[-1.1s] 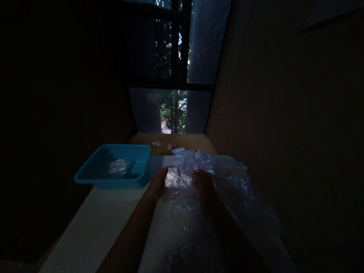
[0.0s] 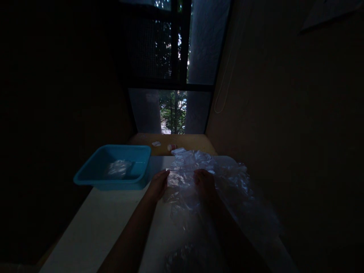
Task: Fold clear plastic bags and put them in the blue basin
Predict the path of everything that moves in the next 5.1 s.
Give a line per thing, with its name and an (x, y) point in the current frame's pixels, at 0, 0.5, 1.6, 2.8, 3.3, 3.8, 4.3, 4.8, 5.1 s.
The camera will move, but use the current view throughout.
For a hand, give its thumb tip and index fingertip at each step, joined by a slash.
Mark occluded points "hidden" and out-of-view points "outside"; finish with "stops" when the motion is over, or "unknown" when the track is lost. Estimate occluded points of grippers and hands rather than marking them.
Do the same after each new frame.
right hand: (196, 171)/(196, 177) (195, 171)/(196, 177) (196, 170)/(197, 178) (195, 171)/(197, 180) (196, 170)/(197, 178) (196, 171)/(195, 175) (193, 173)/(193, 168) (193, 178)/(191, 173) (191, 178)/(188, 180)

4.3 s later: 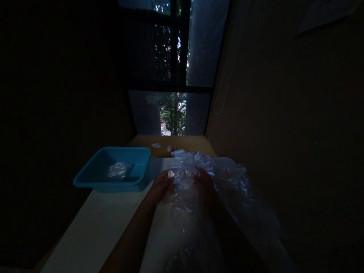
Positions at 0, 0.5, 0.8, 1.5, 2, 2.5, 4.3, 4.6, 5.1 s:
clear plastic bag: (183, 180) (180, 184) (180, 183) (180, 184) (180, 188) (180, 189) (182, 186) stops
right hand: (193, 175)/(193, 169) (192, 180)/(191, 175) (190, 179)/(188, 182) (187, 181)/(193, 187) (186, 183)/(190, 187) (187, 181)/(191, 187) unknown

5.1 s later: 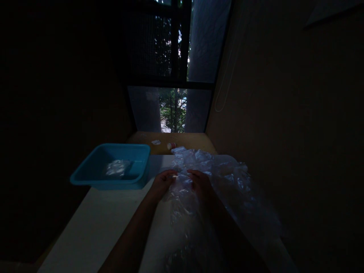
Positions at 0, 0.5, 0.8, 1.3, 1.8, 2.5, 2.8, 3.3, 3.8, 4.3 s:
clear plastic bag: (182, 181) (180, 189) (180, 192) (179, 188) (179, 184) (181, 181) (181, 179) (181, 178) (180, 176) (178, 170)
left hand: (177, 179)/(177, 174) (180, 179)/(178, 183) (181, 182)/(180, 184) (177, 177)/(176, 180) (174, 174)/(174, 176) (175, 175)/(175, 178) (177, 175)/(176, 178) (175, 174)/(175, 179) (176, 170)/(174, 176) (172, 167)/(170, 171)
right hand: (190, 175)/(187, 173) (185, 180)/(184, 181) (183, 182)/(183, 186) (186, 179)/(186, 184) (189, 176)/(191, 184) (188, 176)/(191, 183) (189, 174)/(192, 182) (190, 174)/(192, 181) (189, 172)/(189, 177) (192, 163)/(189, 166)

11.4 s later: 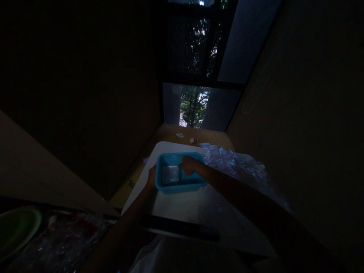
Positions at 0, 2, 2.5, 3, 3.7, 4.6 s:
clear plastic bag: hidden (194, 163) (198, 181) (201, 182) (214, 190) (210, 188)
right hand: (180, 168)/(181, 171) (198, 163)/(196, 163) (201, 186)/(198, 184) (205, 185)/(202, 184) (224, 179)/(222, 185) (221, 183)/(222, 187)

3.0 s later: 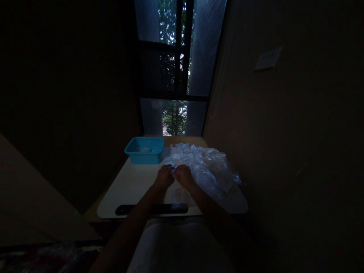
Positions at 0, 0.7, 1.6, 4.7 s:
clear plastic bag: (173, 172) (182, 174) (180, 175) (174, 175)
left hand: (172, 177)/(175, 170) (176, 179)/(175, 177) (173, 175)/(173, 174) (161, 171)/(162, 169)
right hand: (176, 173)/(174, 173) (189, 164)/(188, 169) (188, 169)/(189, 172) (187, 173)/(189, 175)

